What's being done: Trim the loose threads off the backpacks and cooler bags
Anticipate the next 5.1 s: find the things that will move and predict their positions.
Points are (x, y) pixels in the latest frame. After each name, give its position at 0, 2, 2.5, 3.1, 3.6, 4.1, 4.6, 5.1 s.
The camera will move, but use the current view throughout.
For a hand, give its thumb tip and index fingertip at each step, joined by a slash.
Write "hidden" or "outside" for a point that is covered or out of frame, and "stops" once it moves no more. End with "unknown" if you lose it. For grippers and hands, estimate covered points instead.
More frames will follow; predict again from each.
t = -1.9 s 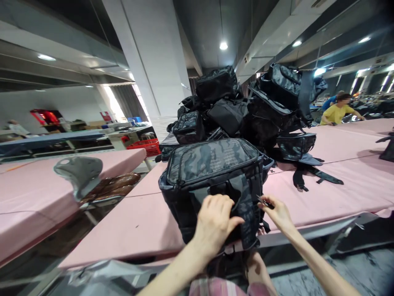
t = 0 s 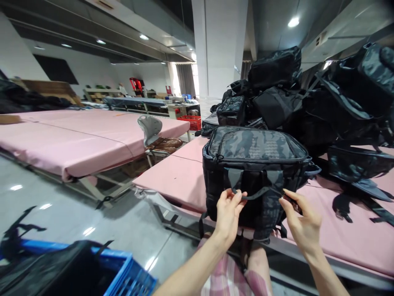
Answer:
camouflage cooler backpack: (254, 179) (248, 189) (249, 202) stops
small black thread snips: (289, 201) (297, 188) (310, 203) (251, 245) (275, 244) (270, 244) stops
left hand: (240, 193)/(236, 192) (214, 174)/(209, 185) (208, 180)/(208, 181) (228, 244)/(233, 239) (238, 243)/(231, 248) (242, 233)/(237, 239) (243, 234)/(241, 247) (243, 232)/(243, 249)
right hand: (283, 201)/(283, 193) (289, 188)/(287, 190) (303, 202)/(299, 199) (243, 238)/(242, 238) (264, 239)/(268, 252) (259, 237)/(259, 248) (258, 238)/(256, 246) (255, 239)/(254, 249)

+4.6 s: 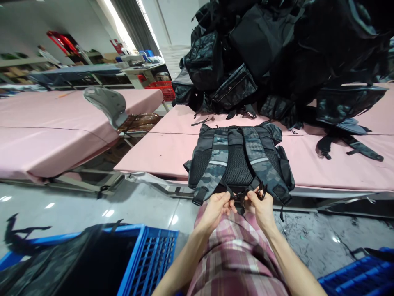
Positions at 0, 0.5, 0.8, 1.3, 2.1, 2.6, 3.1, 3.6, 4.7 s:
small black thread snips: (261, 192) (259, 192) (255, 193) (262, 193) (258, 202) (259, 203) (262, 192) (246, 232) (246, 210)
left hand: (232, 191)/(233, 201) (232, 190)/(235, 203) (232, 192)/(234, 207) (225, 198)/(224, 195) (233, 196)/(233, 193) (233, 197)/(233, 196) (226, 214)/(232, 214) (230, 208)/(231, 207) (229, 217)/(229, 207)
right hand: (247, 191)/(247, 197) (245, 193)/(245, 200) (243, 194)/(245, 203) (251, 192)/(254, 201) (252, 204)/(252, 197) (250, 199)/(248, 197) (257, 195)/(256, 190) (246, 235)/(241, 226) (238, 208)/(239, 219)

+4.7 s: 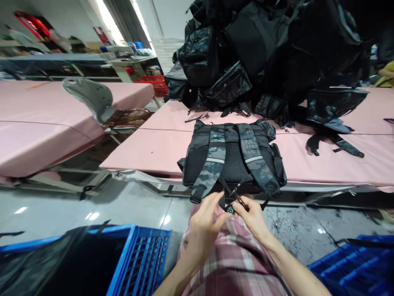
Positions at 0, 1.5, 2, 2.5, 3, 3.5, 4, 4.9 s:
camouflage cooler backpack: (233, 158) (230, 159) (235, 164) (232, 167) (233, 175) (230, 173) (236, 178) (239, 177)
small black thread snips: (242, 202) (293, 180) (293, 186) (306, 210) (299, 251) (274, 218) (284, 200) (232, 161)
left hand: (226, 209)/(226, 200) (209, 196)/(211, 196) (205, 198)/(212, 201) (232, 184)/(231, 177) (259, 219)/(261, 206) (215, 59)/(226, 82) (193, 128)/(188, 136) (198, 138)/(199, 140)
right hand: (234, 200)/(235, 211) (281, 182)/(284, 193) (282, 188)/(287, 198) (290, 209)/(295, 219) (280, 249)/(291, 261) (269, 215)/(264, 204) (271, 197)/(267, 190) (223, 158)/(221, 160)

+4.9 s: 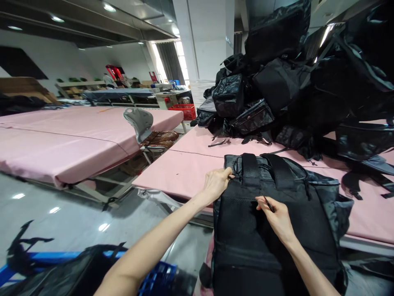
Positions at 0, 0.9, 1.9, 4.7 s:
camouflage cooler backpack: (277, 226) (283, 231) (283, 238) (257, 229)
small black thread snips: (268, 204) (248, 192) (246, 195) (313, 203)
left hand: (232, 174)/(231, 175) (233, 179)/(231, 182) (237, 187)/(232, 190) (228, 216)/(224, 210)
right hand: (259, 200)/(254, 200) (255, 195)/(253, 191) (253, 199)/(252, 196) (320, 198)/(314, 201)

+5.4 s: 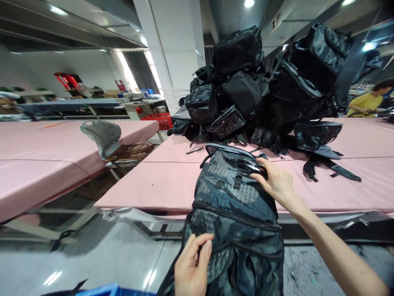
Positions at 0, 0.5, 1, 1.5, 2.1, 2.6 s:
small black thread snips: (259, 169) (245, 185) (244, 186) (243, 185) (246, 186) (239, 188)
left hand: (211, 241)/(212, 240) (208, 241)/(211, 240) (208, 242)/(211, 241) (207, 243)/(209, 242) (204, 243)/(207, 242) (203, 244)/(206, 243)
right hand: (254, 172)/(255, 162) (251, 186)/(249, 183) (250, 189)/(248, 186) (250, 185)/(249, 186) (251, 186)/(249, 184) (246, 190)/(243, 189)

